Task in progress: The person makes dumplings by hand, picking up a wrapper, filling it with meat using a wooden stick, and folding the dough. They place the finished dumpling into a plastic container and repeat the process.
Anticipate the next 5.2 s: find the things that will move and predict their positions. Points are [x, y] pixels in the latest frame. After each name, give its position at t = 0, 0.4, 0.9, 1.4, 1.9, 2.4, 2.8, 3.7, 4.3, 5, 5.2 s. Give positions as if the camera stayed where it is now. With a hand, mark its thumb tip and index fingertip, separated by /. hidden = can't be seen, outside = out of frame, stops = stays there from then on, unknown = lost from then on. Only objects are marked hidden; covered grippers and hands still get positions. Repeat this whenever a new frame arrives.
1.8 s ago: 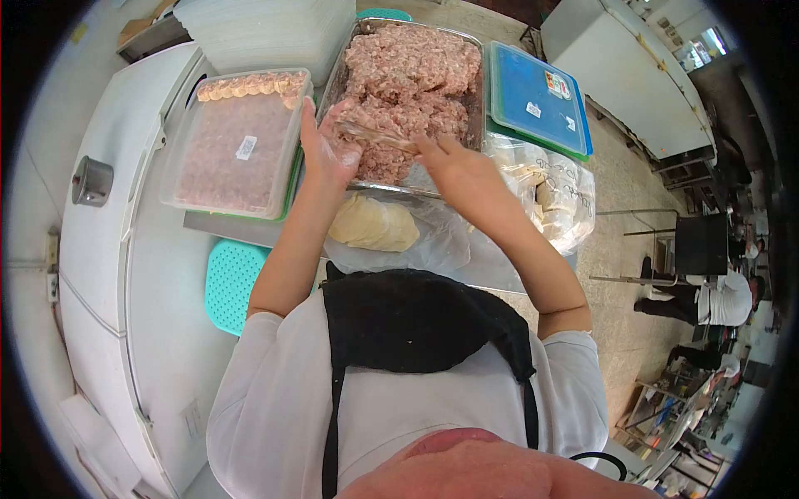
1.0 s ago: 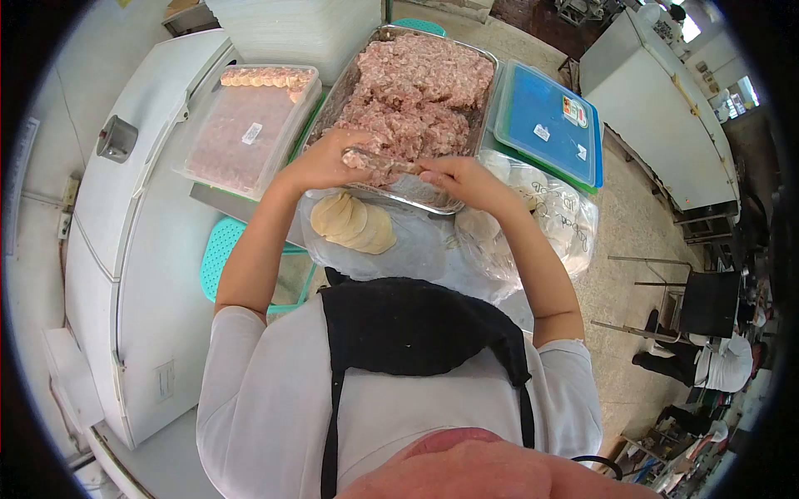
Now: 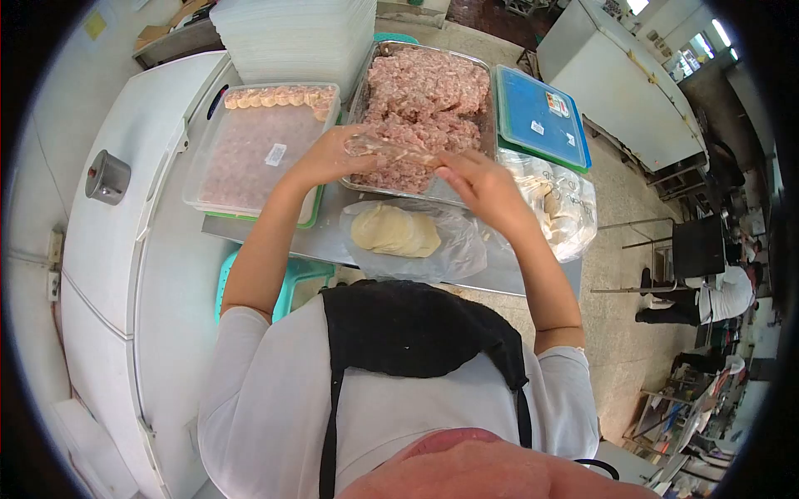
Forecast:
wooden filling stick: [402, 153] [339, 158] [433, 180] [449, 179] [450, 180] [436, 189] [433, 191] [406, 164] [406, 175] [407, 160] [417, 142]
meat dumpling in round wrapper: [360, 145] [313, 146] [297, 108] [310, 110] stops
meat dumpling in round wrapper: hidden hidden hidden hidden [385, 228] [386, 220] [368, 199] [388, 172] [359, 159] [364, 132] [381, 137]
left hand: [379, 162]/[375, 131] [326, 160]/[326, 137] [299, 117]/[296, 89] [317, 114]/[315, 77] [383, 228]/[379, 219] [376, 212]/[376, 208] [360, 192]/[357, 186] [390, 170]/[391, 161] [342, 147]/[363, 143] [331, 106]/[367, 103] [348, 106]/[384, 107]
right hand: [442, 173]/[441, 161] [369, 180]/[375, 165] [446, 203]/[449, 192] [473, 182]/[486, 191] [473, 171]/[476, 173] [449, 174]/[452, 176] [455, 191]/[458, 193] [395, 169]/[394, 176] [392, 184]/[400, 186] [433, 176]/[434, 168] [441, 159]/[440, 144]

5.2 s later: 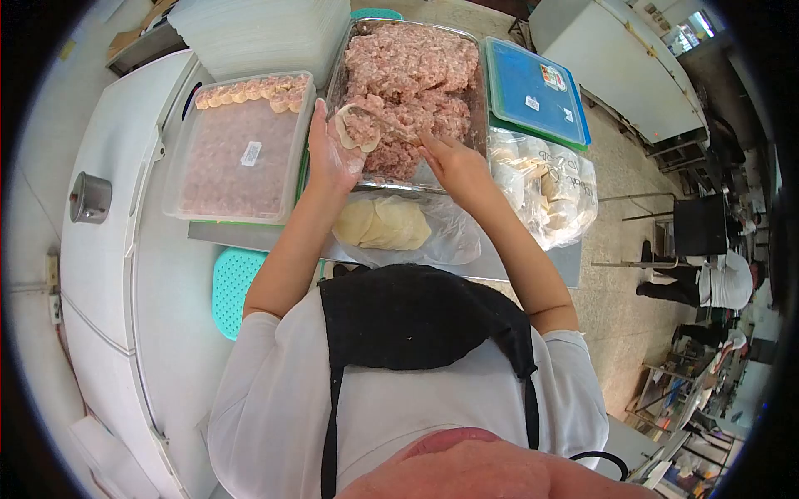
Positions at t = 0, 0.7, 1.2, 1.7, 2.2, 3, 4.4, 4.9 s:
wooden filling stick: [397, 131] [431, 141] [463, 142] [429, 135] [400, 133] [378, 140] [429, 158] [420, 140]
meat dumpling in round wrapper: [357, 128] [383, 132] [413, 133] [371, 133] [329, 136] [326, 128] [264, 104] [264, 105]
left hand: [316, 99]/[358, 94] [348, 97]/[380, 95] [435, 136]/[436, 93] [394, 142]/[381, 120] [352, 152]/[350, 105] [339, 151]/[340, 109] [267, 101]/[259, 64] [376, 145]/[391, 131]
right hand: [424, 150]/[423, 132] [470, 159]/[466, 144] [492, 151]/[480, 151] [459, 151]/[453, 136] [440, 154]/[445, 142] [412, 168]/[412, 170] [452, 181]/[449, 177] [453, 142]/[454, 141]

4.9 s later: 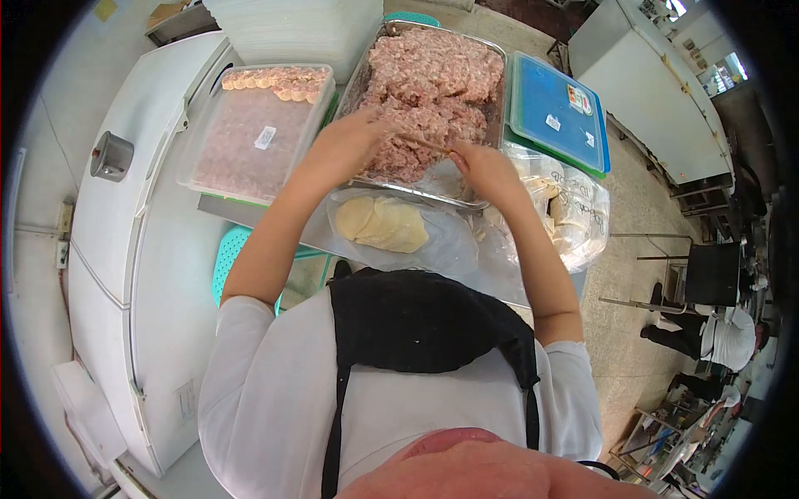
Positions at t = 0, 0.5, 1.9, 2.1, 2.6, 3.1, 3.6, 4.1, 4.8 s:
wooden filling stick: [424, 143] [444, 174] [396, 145] [397, 115] [419, 136] [479, 149] [450, 157] [465, 152] [379, 150]
meat dumpling in round wrapper: [353, 217] [370, 216] [298, 120] [359, 109] [381, 112] [400, 106] [411, 152] [378, 131] [333, 121]
left hand: [377, 142]/[394, 130] [402, 218]/[404, 202] [291, 104]/[307, 102] [338, 80]/[367, 78] [336, 88]/[381, 88] [414, 115]/[408, 86] [427, 170]/[418, 146] [389, 146]/[378, 107] [349, 152]/[360, 129]
right hand: [457, 149]/[459, 149] [471, 163]/[474, 167] [397, 145]/[409, 162] [404, 118]/[406, 122] [454, 152]/[458, 141] [495, 144]/[488, 140] [472, 167]/[462, 153] [486, 158]/[489, 149] [401, 174]/[403, 164]

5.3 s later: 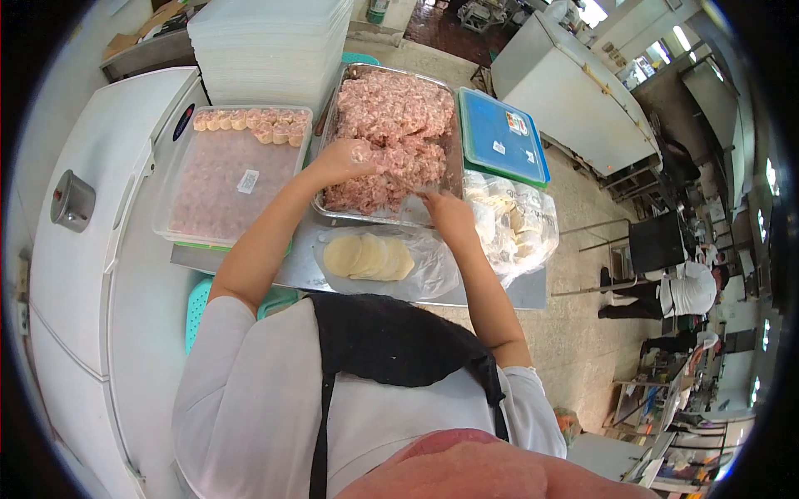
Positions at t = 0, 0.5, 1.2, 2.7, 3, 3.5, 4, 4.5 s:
wooden filling stick: [411, 188] [401, 182] [359, 180] [414, 198] [421, 194] [410, 211] [405, 216] [364, 204]
meat dumpling in round wrapper: [362, 156] [371, 166] [293, 158] [250, 135] stops
left hand: [375, 169]/[369, 155] [387, 183]/[383, 157] [310, 178]/[301, 149] [310, 159]/[318, 134] [352, 237]/[348, 231] [347, 240]/[342, 238] [362, 242]/[357, 240] [338, 221]/[343, 226]
right hand: [422, 200]/[424, 191] [433, 201]/[429, 189] [390, 197]/[391, 183] [427, 194]/[433, 196] [445, 187]/[447, 188] [423, 201]/[427, 203] [420, 217]/[423, 220] [377, 204]/[383, 214]

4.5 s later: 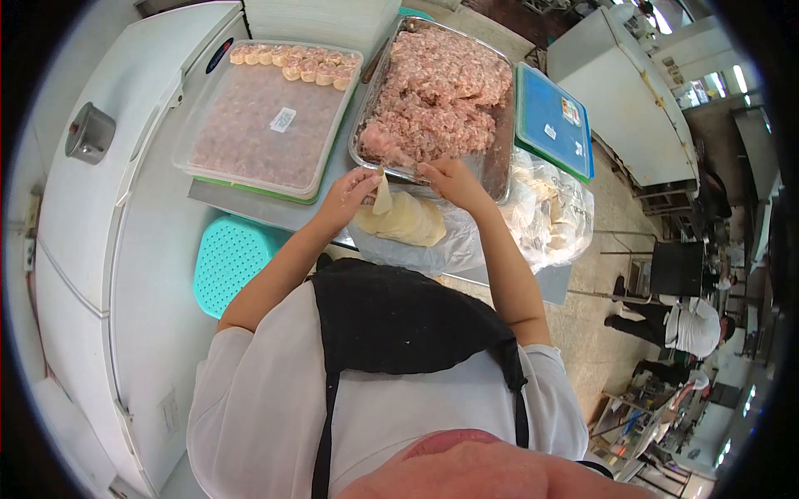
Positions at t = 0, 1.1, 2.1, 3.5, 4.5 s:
wooden filling stick: [407, 161] [455, 147] [511, 160] [402, 120] [468, 174]
meat dumpling in round wrapper: [382, 195] [428, 122] [486, 151] [333, 113] [274, 69]
left hand: [377, 175]/[380, 181] [401, 91]/[425, 92] [490, 140]/[503, 104] [347, 130]/[346, 103] [280, 65]/[271, 35]
right hand: [420, 164]/[425, 176] [460, 160]/[451, 153] [539, 180]/[524, 173] [439, 136]/[440, 119] [477, 202]/[476, 199]

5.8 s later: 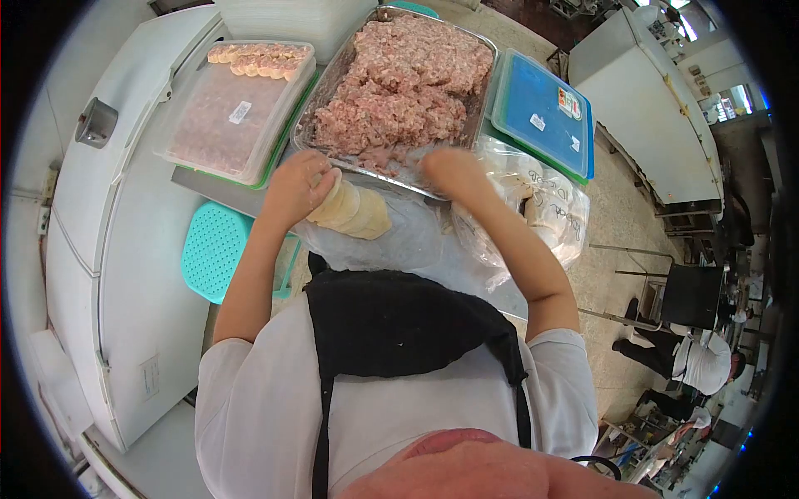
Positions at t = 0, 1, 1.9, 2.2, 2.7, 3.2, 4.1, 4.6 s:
wooden filling stick: [412, 166] [358, 153] [369, 119] [379, 107] [415, 123] [414, 124] [307, 106] [265, 104]
meat dumpling in round wrapper: [327, 197] [243, 113] [340, 97] [343, 97] [358, 109] [350, 115] [283, 95] [239, 97]
left hand: [333, 169]/[328, 168] [208, 98]/[232, 92] [290, 61]/[341, 65] [300, 59]/[345, 65] [375, 121]/[383, 72] [368, 127]/[361, 106] [283, 116]/[290, 92] [235, 119]/[242, 93]
right hand: [432, 166]/[439, 167] [368, 152]/[380, 160] [395, 148]/[403, 133] [419, 138]/[422, 116] [449, 148]/[441, 147] [434, 140]/[432, 122] [337, 123]/[347, 108] [291, 120]/[303, 106]

